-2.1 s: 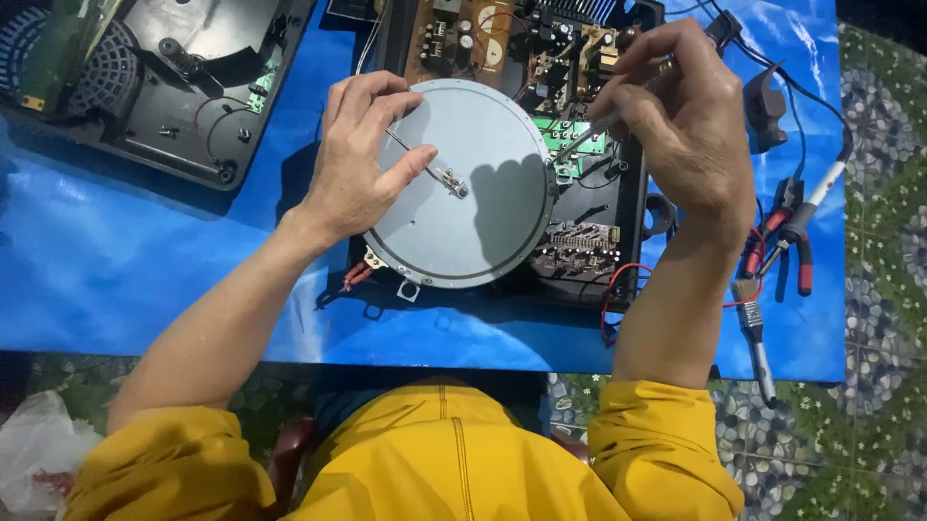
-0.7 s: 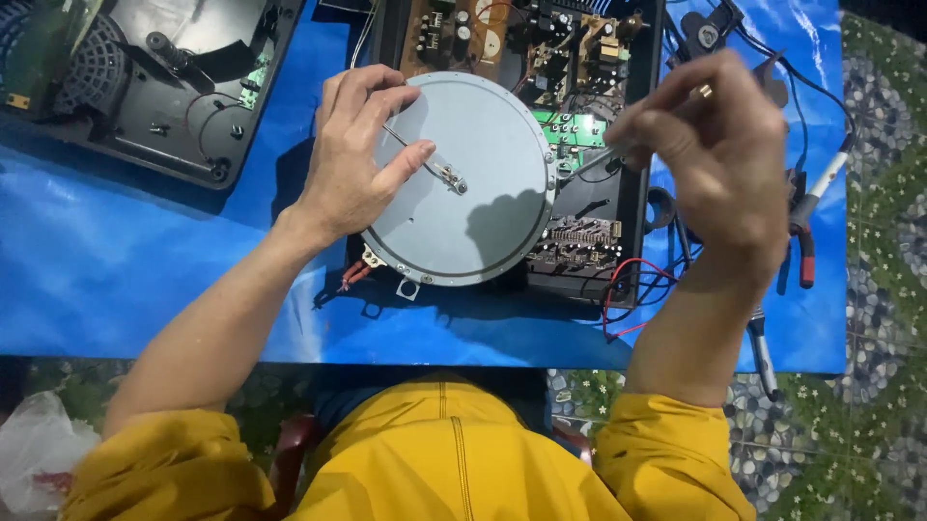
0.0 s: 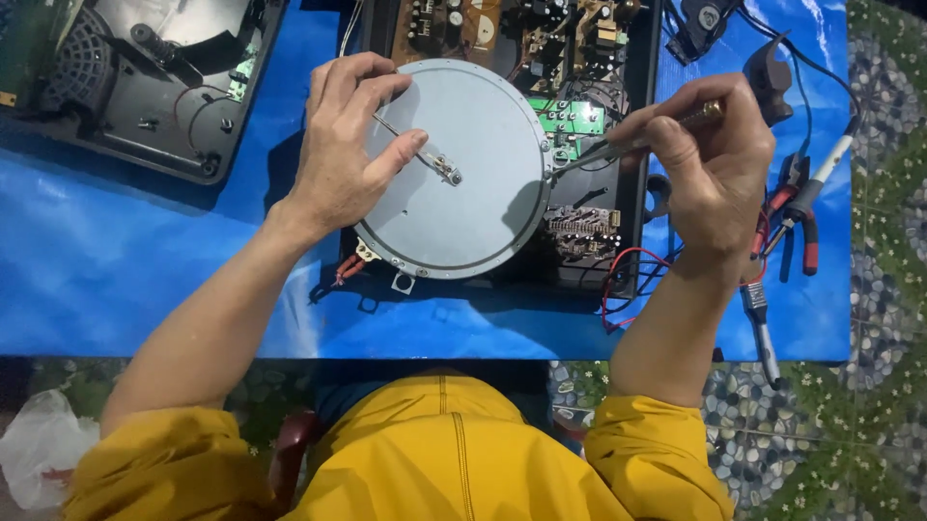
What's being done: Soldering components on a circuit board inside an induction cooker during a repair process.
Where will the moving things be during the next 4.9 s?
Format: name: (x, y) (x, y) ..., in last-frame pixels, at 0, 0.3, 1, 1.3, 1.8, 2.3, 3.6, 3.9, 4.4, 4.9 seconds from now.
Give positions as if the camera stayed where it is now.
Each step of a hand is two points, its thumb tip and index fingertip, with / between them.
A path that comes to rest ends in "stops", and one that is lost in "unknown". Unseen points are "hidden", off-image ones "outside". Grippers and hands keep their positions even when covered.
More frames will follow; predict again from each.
clear screwdriver with brass cap: (637, 140) (637, 141) (598, 139) (532, 100) (406, 24) (407, 21) (389, 7) (372, 20) (365, 17) (361, 14)
left hand: (421, 134)/(407, 83) (422, 134)/(406, 84) (414, 128)/(390, 76) (368, 102)/(358, 67) (357, 100)/(362, 84) (362, 100)/(369, 88) stops
right hand: (653, 114)/(666, 112) (649, 115)/(662, 113) (604, 108)/(623, 98) (570, 28)/outside outside outside outside outside outside outside

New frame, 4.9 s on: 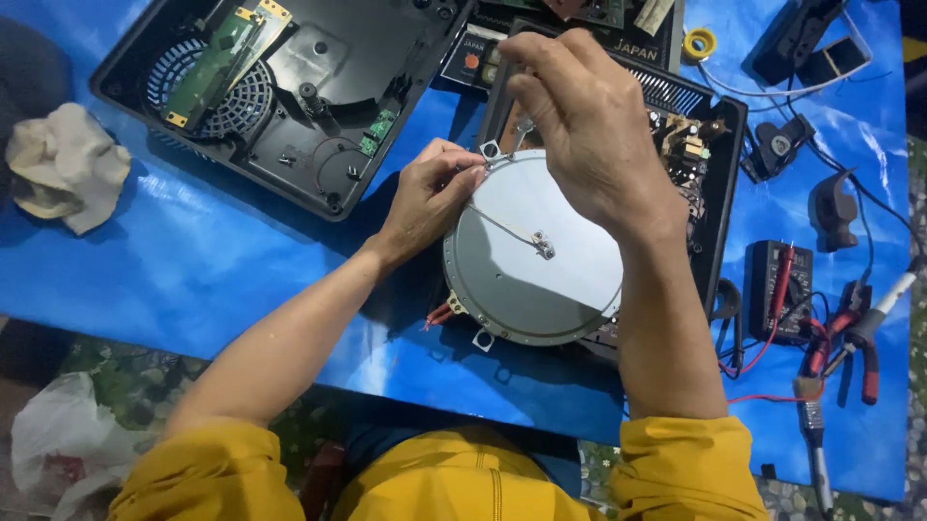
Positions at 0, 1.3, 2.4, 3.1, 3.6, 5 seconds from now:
left hand: (478, 172)/(488, 165) (477, 172)/(498, 142) (500, 158)/(510, 153) stops
right hand: (521, 78)/(507, 44) (526, 69)/(523, 58) (541, 85)/(530, 51) (541, 107)/(521, 76) (544, 105)/(521, 57) (535, 101)/(527, 90)

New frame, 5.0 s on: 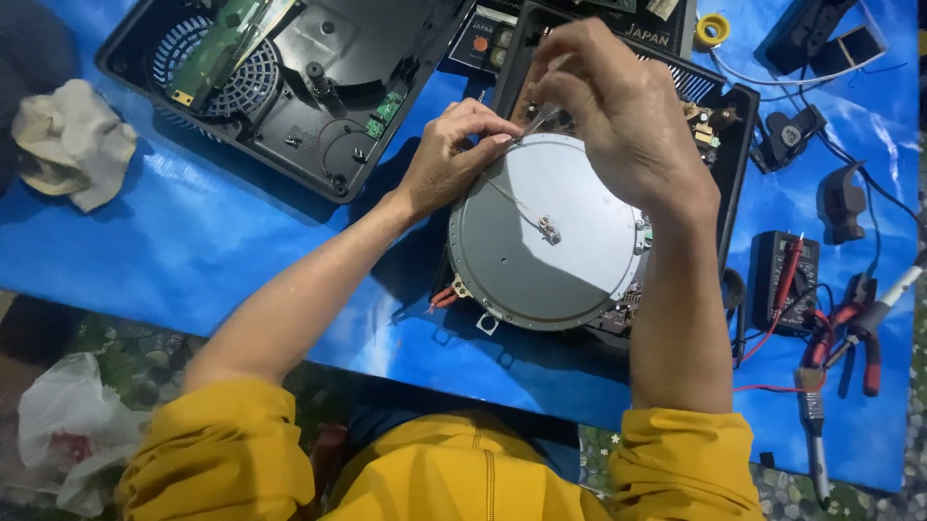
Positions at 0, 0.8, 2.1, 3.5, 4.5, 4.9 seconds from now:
clear screwdriver with brass cap: (547, 110) (553, 115) (541, 124) (519, 115) (530, 117) (531, 117)
left hand: (507, 139)/(519, 137) (482, 168)/(501, 151) (484, 169)/(496, 149) stops
right hand: (549, 77)/(541, 65) (563, 69)/(568, 69) (559, 79)/(563, 83) (509, 68)/(517, 77) (539, 75)/(532, 36) (521, 75)/(524, 44)

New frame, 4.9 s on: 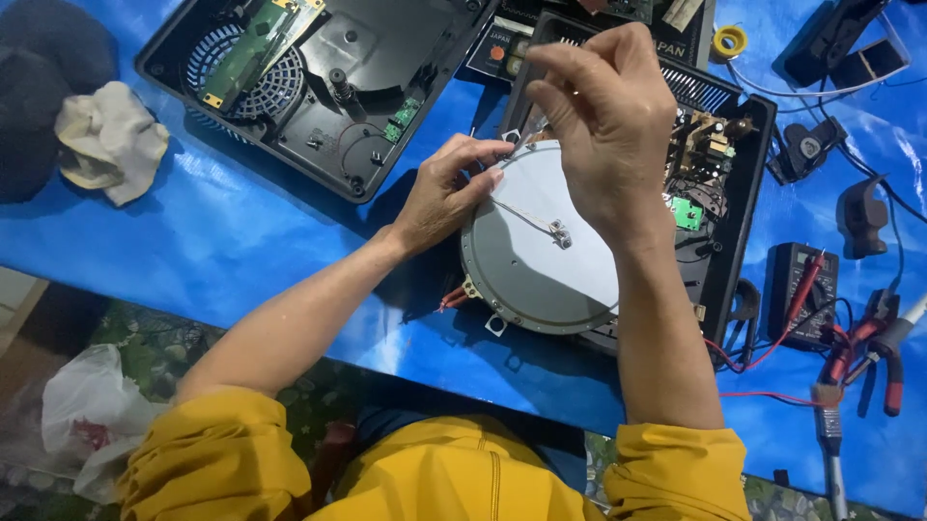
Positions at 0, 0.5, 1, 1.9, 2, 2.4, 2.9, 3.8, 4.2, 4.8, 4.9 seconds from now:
clear screwdriver with brass cap: (543, 122) (539, 118) (541, 125) (535, 119) (533, 121) (527, 120) stops
right hand: (534, 81)/(537, 51) (556, 88)/(529, 52) (537, 91)/(536, 54) (535, 83)/(541, 70) (521, 89)/(529, 72) (512, 116)/(508, 95) (493, 101)/(521, 96) (510, 97)/(514, 75) (531, 74)/(518, 68) (506, 107)/(496, 97) (518, 106)/(502, 55)

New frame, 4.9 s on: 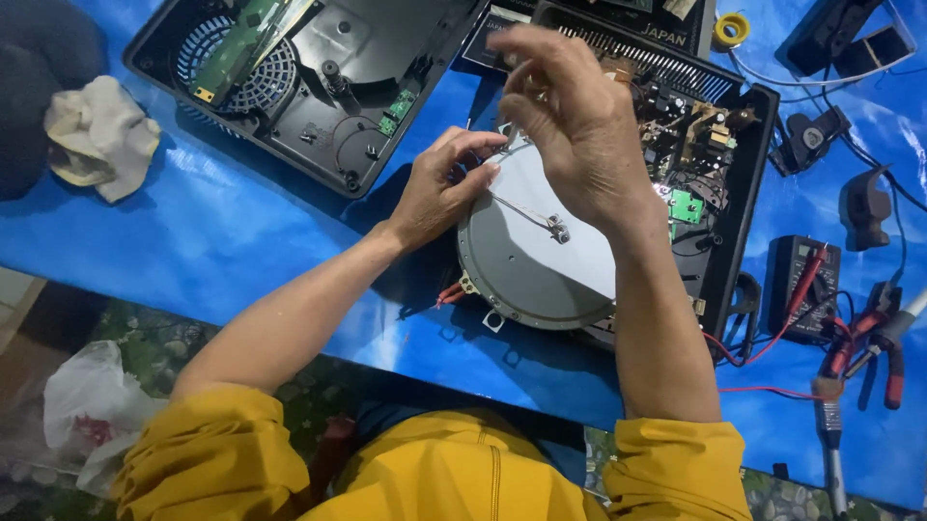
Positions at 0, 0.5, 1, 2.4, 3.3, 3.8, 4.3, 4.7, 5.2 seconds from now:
clear screwdriver with brass cap: (516, 110) (519, 116) (528, 115) (528, 114) (533, 112) (664, 184) (749, 229) (797, 256) (797, 256)
left hand: (492, 168)/(504, 140) (494, 167)/(506, 144) (494, 169)/(505, 143) (494, 170)/(507, 145) (493, 169)/(506, 144) (503, 174)/(516, 151) (504, 173)/(517, 148) (516, 181)/(526, 155) (508, 168)/(521, 142)
right hand: (514, 98)/(496, 45) (512, 90)/(506, 50) (534, 91)/(521, 46) (518, 94)/(516, 90) (514, 95)/(521, 95) (853, 84)/(812, 76) (846, 228)/(849, 236) (881, 214)/(905, 202) (921, 359)/(908, 350)

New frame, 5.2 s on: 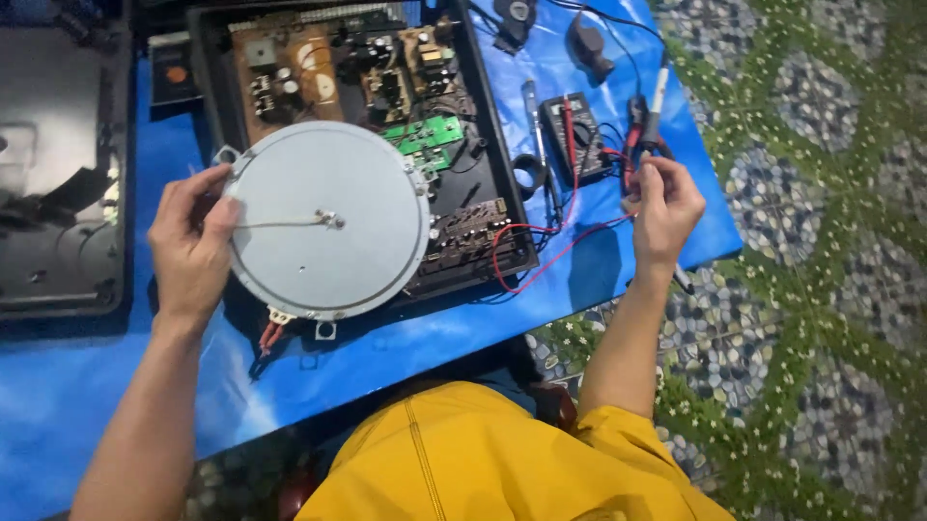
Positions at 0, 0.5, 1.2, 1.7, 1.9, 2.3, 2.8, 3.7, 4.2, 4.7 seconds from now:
red multimeter probe: (569, 133) (569, 133) (578, 124) (598, 133) (680, 127) (602, 148) (580, 153) stops
white-handled soldering iron: (653, 116) (653, 116) (653, 116) (653, 116) (653, 116) (653, 116) (668, 143) (615, 92) (533, 92) (616, 59)
left hand: (230, 202)/(227, 171) (221, 197)/(217, 168) (239, 202)/(237, 173) (239, 204)/(234, 174) (238, 205)/(232, 175) (235, 207)/(232, 177) (247, 210)/(245, 180) (237, 202)/(235, 173) (274, 158)/(268, 129) (291, 168)/(289, 146)
right hand: (649, 164)/(642, 161) (661, 151)/(652, 152) (581, 128)/(578, 124) (599, 140)/(598, 146) (661, 145)/(672, 139) (596, 159)/(600, 156) (656, 147)/(676, 144) (622, 78)/(608, 72) (514, 91)/(526, 85) (600, 58)/(608, 65)

